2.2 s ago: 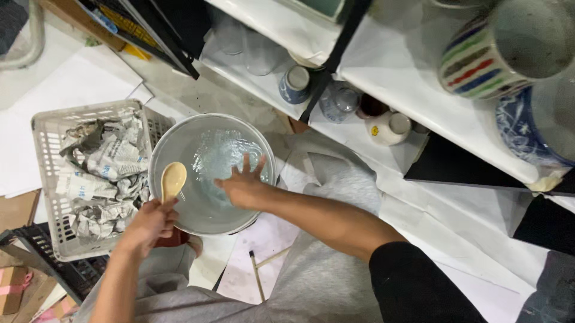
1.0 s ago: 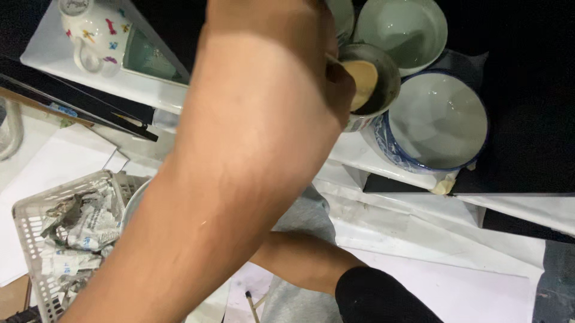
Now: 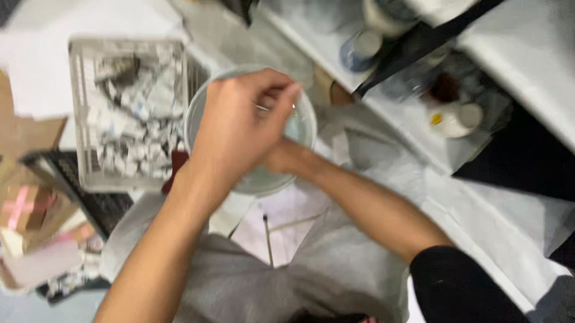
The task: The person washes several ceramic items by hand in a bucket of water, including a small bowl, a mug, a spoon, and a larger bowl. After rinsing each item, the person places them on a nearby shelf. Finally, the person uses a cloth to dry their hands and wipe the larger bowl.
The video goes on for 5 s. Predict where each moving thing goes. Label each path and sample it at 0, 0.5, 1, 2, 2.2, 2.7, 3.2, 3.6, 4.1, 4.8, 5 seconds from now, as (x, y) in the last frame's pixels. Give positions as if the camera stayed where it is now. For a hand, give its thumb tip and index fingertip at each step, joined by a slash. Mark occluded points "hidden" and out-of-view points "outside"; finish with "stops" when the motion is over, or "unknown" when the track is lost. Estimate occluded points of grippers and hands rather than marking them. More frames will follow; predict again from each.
large white ribbed ceramic bowl: (257, 118) (257, 118) (266, 125) (259, 124) (261, 124) (271, 120) (269, 118) (260, 111) (249, 107) (253, 121) (254, 121)
left hand: (295, 90)/(288, 85) (255, 127)/(245, 119) (266, 141)/(256, 138) (257, 149)/(259, 146) (252, 137)/(257, 133) (259, 117)/(260, 120) (262, 114)/(252, 122) (238, 109)/(239, 120) (234, 115)/(242, 133) (235, 125)/(234, 144) (233, 125)/(232, 143)
right hand: (249, 161)/(241, 140) (285, 147)/(287, 138) (278, 153)/(276, 140) (275, 140)/(272, 138) (273, 133)/(273, 129) (273, 107)/(278, 111) (284, 101)/(287, 107) (262, 100)/(278, 106) (255, 127)/(270, 94) (268, 142)/(271, 112) (258, 130)/(267, 101)

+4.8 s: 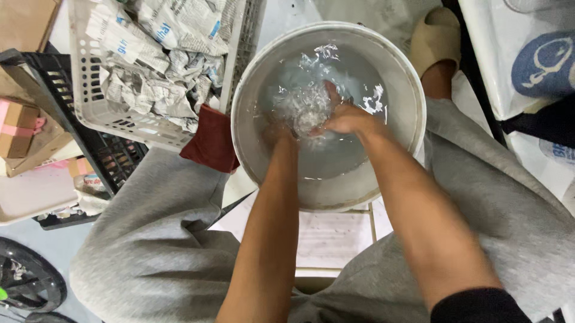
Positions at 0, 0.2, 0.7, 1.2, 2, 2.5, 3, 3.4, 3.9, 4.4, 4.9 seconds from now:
large white ribbed ceramic bowl: (304, 106) (307, 106) (309, 109) (296, 101) (321, 97) (302, 102) (312, 111) (311, 109) (308, 105) (312, 113) (306, 117)
left hand: (277, 97)/(268, 115) (274, 95)/(267, 113) (280, 87)/(283, 98) (284, 66)/(292, 85) (302, 97)/(300, 100) (282, 110)/(280, 106) (294, 119)/(277, 112) (296, 104)/(281, 84) (331, 130)/(328, 127) (303, 84)/(306, 86) (266, 88)/(273, 102)
right hand: (314, 134)/(328, 89) (306, 115)/(328, 74) (308, 85)/(318, 78) (293, 130)/(288, 108) (327, 142)/(323, 132) (304, 140)/(301, 130) (334, 112)/(344, 93) (333, 96)/(342, 103) (336, 92)/(342, 93) (315, 88)/(335, 87) (309, 87)/(341, 89)

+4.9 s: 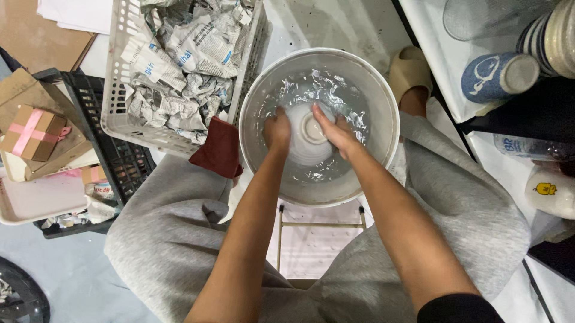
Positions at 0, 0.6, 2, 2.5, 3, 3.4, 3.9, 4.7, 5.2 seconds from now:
large white ribbed ceramic bowl: (310, 133) (308, 126) (323, 120) (317, 113) (308, 88) (317, 110) (305, 147) (297, 169) (294, 175)
left hand: (278, 107)/(281, 120) (300, 96)/(299, 112) (301, 123)/(300, 125) (316, 124)/(296, 106) (297, 119)/(291, 66) (292, 165)/(310, 116) (272, 183)/(260, 133) (255, 174)/(238, 136) (254, 173)/(234, 133)
right hand: (317, 106)/(340, 112) (302, 131)/(299, 122) (311, 144)/(327, 130) (316, 135)/(313, 136) (331, 123)/(329, 115) (344, 116)/(353, 91) (370, 135)/(361, 116) (336, 138)/(341, 128) (335, 142)/(339, 129)

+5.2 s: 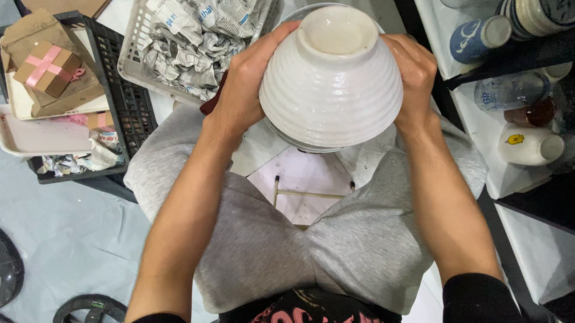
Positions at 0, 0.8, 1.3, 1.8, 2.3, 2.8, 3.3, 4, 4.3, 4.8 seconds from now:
large white ribbed ceramic bowl: (331, 79) (327, 74) (333, 92) (329, 85) (334, 80) (348, 84) (338, 85) (439, 139) outside outside
left hand: (299, 72)/(296, 19) (288, 88)/(300, 62) (299, 70)/(302, 46) (289, 78)/(295, 55) (296, 72)/(304, 54) (318, 53)/(320, 24) (305, 70)/(313, 52) (309, 36)/(320, 47) (327, 57)/(327, 55) (352, 89)/(352, 84)
right hand: (366, 57)/(372, 41) (360, 88)/(351, 63) (352, 83)/(372, 55) (353, 88)/(362, 57) (364, 87)/(369, 59) (378, 59)/(400, 43) (364, 85)/(381, 50) (445, 181)/(428, 193) outside outside

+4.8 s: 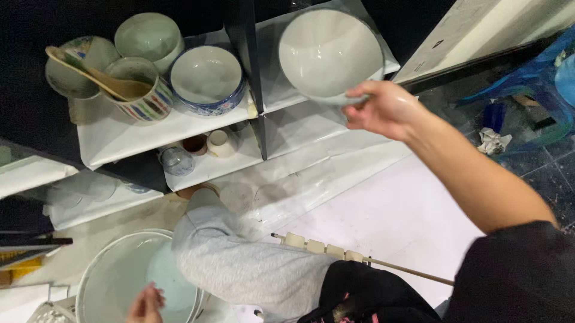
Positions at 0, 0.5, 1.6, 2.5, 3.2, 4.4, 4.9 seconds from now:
large white ribbed ceramic bowl: (331, 57) (302, 18) hidden hidden hidden hidden hidden
dark red cloth: outside outside outside outside outside outside (57, 320)
left hand: (148, 277)/(148, 273) (322, 150)/(322, 134) (147, 290)/(140, 288) outside outside outside outside
right hand: (355, 92)/(351, 93) (314, 37)/(305, 61) (159, 249)/(153, 243) (194, 269)/(164, 275) (34, 314)/(26, 321) (132, 311)/(110, 313) (107, 285)/(88, 277)

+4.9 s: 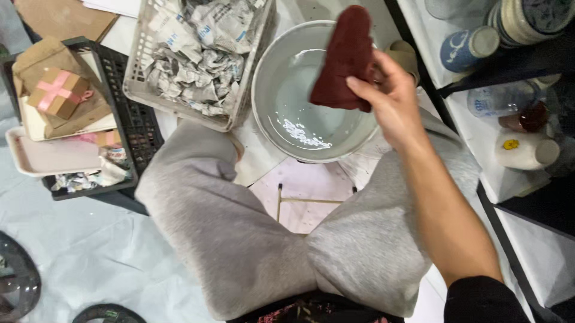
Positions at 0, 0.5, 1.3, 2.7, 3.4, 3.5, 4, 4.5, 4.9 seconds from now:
dark red cloth: (344, 63) (321, 98) (317, 121) (308, 75) (336, 127) (342, 143) (327, 179) (359, 194) (323, 186)
left hand: (130, 112)/(107, 78) (114, 176)/(105, 163) (294, 102)/(328, 100) (266, 74)/(294, 82) (336, 144)/(345, 123) (328, 151)/(337, 133) (290, 141)/(310, 142) (281, 149)/(318, 130) (272, 152)/(303, 131)
right hand: (350, 84)/(358, 52) (336, 89)/(332, 75) (327, 81)/(323, 70) (326, 125)/(327, 99) (353, 103)/(334, 97) (345, 122)/(337, 121) (346, 168)/(340, 156) (422, 184)/(404, 169) (346, 199)/(334, 185)

